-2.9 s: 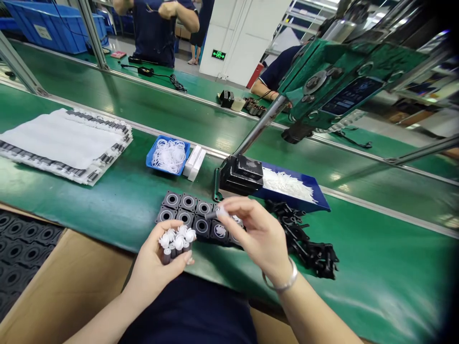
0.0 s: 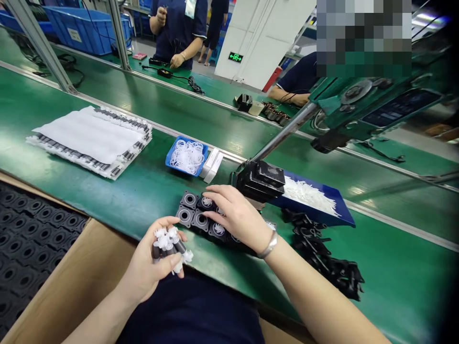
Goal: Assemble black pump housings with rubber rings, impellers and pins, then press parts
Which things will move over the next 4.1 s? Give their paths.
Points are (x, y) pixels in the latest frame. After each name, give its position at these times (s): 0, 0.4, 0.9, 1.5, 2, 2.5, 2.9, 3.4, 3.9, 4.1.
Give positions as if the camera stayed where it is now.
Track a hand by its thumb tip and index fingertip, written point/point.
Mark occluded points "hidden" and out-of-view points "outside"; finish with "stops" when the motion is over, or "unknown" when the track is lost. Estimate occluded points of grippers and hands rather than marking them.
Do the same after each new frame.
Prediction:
bunch of white and black impellers: (169, 245) (169, 243) (165, 244) (162, 245) (156, 240) (158, 237) (150, 233) (151, 226) (109, 129) (106, 128)
white impeller with black rotor: hidden (188, 255) (209, 219) (205, 219) stops
white impeller with black rotor: hidden hidden hidden (198, 225) (189, 198) stops
white impeller with black rotor: hidden hidden hidden hidden hidden (183, 243) (193, 212) (184, 214) stops
left hand: (183, 253)/(177, 222) (183, 254)/(177, 222) (181, 246)/(173, 222) (183, 254)/(176, 235) (173, 242)/(170, 226) (175, 243)/(168, 228) (162, 232)/(154, 220) (161, 230)/(155, 216) (120, 138)/(111, 126) (114, 128)/(107, 124)
right hand: (205, 212)/(203, 201) (181, 274)/(183, 246) (211, 222)/(203, 214) (194, 227)/(190, 218) (185, 214)/(182, 196) (172, 260)/(175, 229) (193, 217)/(189, 210) (249, 200)/(244, 185) (301, 231)/(289, 222) (308, 237)/(299, 228)

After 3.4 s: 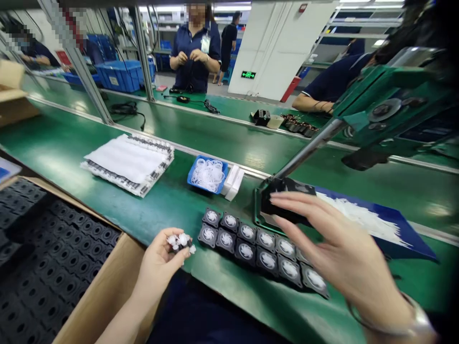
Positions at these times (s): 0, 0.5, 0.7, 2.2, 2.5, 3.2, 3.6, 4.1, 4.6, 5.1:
bunch of white and black impellers: (181, 244) (145, 154) (143, 153) hidden hidden hidden hidden (148, 159) stops
bunch of white pins: hidden hidden hidden (342, 198) (342, 197) (391, 197) (363, 262) (310, 263) (289, 301) (306, 330)
left hand: (187, 248)/(180, 233) (150, 161)/(144, 151) (145, 152)/(140, 149) (251, 256)/(270, 233) unknown
right hand: (278, 222)/(270, 206) (349, 262)/(331, 249) (359, 270)/(345, 258) (335, 192)/(340, 196) (333, 193)/(335, 197) (368, 190)/(377, 201) (359, 281)/(387, 293) (314, 274)/(319, 285) (343, 322)/(323, 294) (334, 334)/(313, 305)

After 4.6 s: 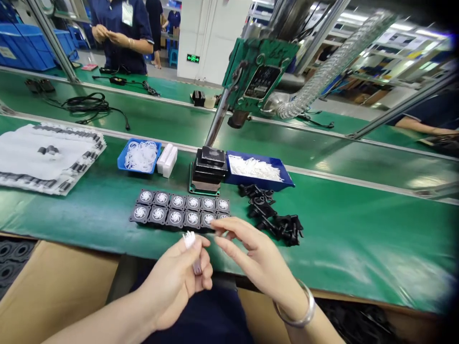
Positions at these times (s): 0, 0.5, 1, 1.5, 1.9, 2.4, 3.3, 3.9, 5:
bunch of white pins: (191, 243) (205, 258) (209, 246) (205, 245) (205, 244) (207, 248) (206, 241) (206, 245) (201, 239)
thin white pin: hidden hidden (226, 245) (228, 198) hidden hidden hidden hidden hidden
thin white pin: hidden hidden hidden hidden hidden (219, 244) (238, 213) (232, 213) hidden
left hand: (201, 237)/(205, 244) (220, 260)/(220, 276) (223, 245)/(225, 262) (219, 245)/(223, 261) (219, 242)/(223, 256) (218, 243)/(225, 259) (219, 241)/(221, 253) (217, 243)/(223, 262) (211, 235)/(216, 249)
right hand: (219, 241)/(209, 228) (220, 252)/(209, 239) (232, 234)/(236, 243) (234, 195)/(229, 195) (234, 198)/(239, 194) (221, 237)/(229, 245) (245, 210)/(244, 214) (238, 210)/(236, 212) (220, 195)/(215, 194)

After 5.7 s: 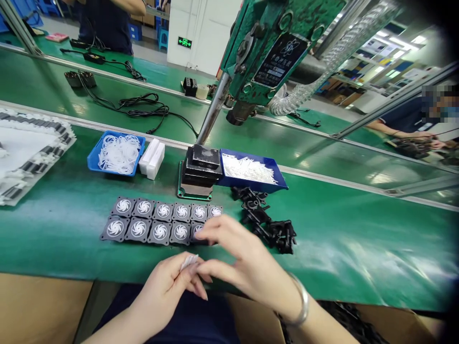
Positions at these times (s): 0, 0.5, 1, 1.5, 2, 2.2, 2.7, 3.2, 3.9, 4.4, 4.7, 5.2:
bunch of white pins: (189, 262) (183, 257) (183, 258) (175, 256) (169, 259) (169, 259) (168, 261) (158, 260) (159, 266) (147, 258) (149, 257) (152, 260)
thin white pin: hidden hidden hidden (193, 229) (180, 205) (179, 209) hidden hidden hidden hidden hidden hidden
thin white pin: hidden hidden hidden hidden hidden hidden (172, 260) (180, 228) hidden hidden hidden hidden
thin white pin: hidden hidden hidden hidden hidden hidden hidden hidden (160, 262) (160, 205) (159, 205) hidden
left hand: (202, 261)/(207, 278) (195, 256)/(202, 267) (195, 259)/(200, 268) (187, 256)/(197, 266) (177, 258)/(188, 266) (178, 260)/(188, 270) (179, 262)/(188, 280) (170, 260)/(179, 266) (170, 262)/(180, 281) (155, 253)/(168, 265) (156, 254)/(168, 266) (158, 258)/(170, 275)
right hand: (203, 251)/(204, 240) (215, 231)/(216, 237) (202, 232)/(210, 226) (197, 224)/(196, 229) (183, 202)/(181, 204) (179, 207)/(184, 208) (174, 259)/(177, 263) (189, 224)/(185, 225) (165, 262)/(165, 258) (166, 200)/(161, 201) (164, 201)/(160, 203) (153, 244)/(158, 233)

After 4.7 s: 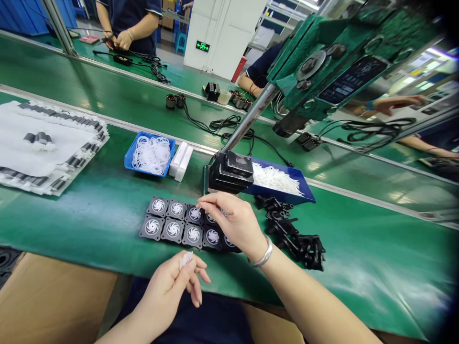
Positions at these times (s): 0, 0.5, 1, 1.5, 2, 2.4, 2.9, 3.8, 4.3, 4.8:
bunch of white pins: (186, 259) (189, 263) (181, 259) (179, 262) (165, 258) (157, 256) (164, 254) (159, 255) (159, 254) (152, 252)
thin white pin: hidden hidden hidden hidden (176, 252) (166, 250) (176, 204) hidden hidden hidden
left hand: (195, 257)/(203, 270) (199, 262)/(206, 279) (194, 259)/(198, 266) (192, 260)/(199, 277) (178, 255)/(190, 266) (167, 252)/(179, 264) (172, 254)/(180, 274) (167, 254)/(179, 263) (165, 252)/(179, 260) (161, 251)/(177, 253)
right hand: (202, 205)/(198, 206) (201, 248)/(203, 237) (205, 227)/(199, 225) (203, 234)/(209, 219) (180, 247)/(188, 255) (171, 238)/(180, 246) (178, 203)/(176, 204) (157, 197)/(151, 196) (152, 209)/(161, 196) (176, 225)/(177, 231)

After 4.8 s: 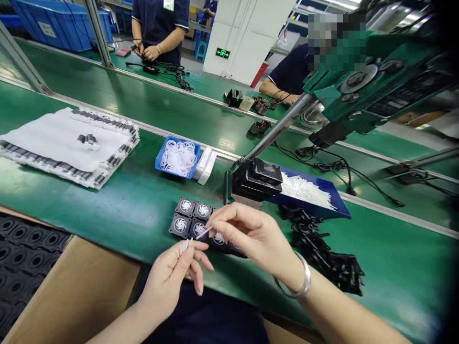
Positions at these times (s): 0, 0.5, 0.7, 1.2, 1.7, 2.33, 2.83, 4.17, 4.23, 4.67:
bunch of white pins: (184, 247) (189, 253) (190, 253) (183, 253) (176, 254) (182, 260) (183, 261) hidden hidden hidden
thin white pin: hidden hidden hidden (188, 248) (181, 234) (178, 219) hidden hidden hidden hidden
left hand: (195, 248)/(206, 252) (198, 253)/(208, 261) (198, 252)/(208, 261) (194, 252)/(203, 271) (186, 251)/(199, 255) (191, 258)/(203, 267) (192, 261)/(204, 271) (256, 258)/(250, 232) (234, 246)/(235, 213) (199, 234)/(210, 202)
right hand: (212, 224)/(211, 230) (209, 224)/(205, 224) (205, 228)/(208, 227) (191, 249)/(193, 250) (184, 221)/(185, 225) (182, 216)/(179, 217) (191, 226)/(196, 210) (327, 168)/(321, 170) (321, 183)/(316, 177) (250, 261)/(258, 210)

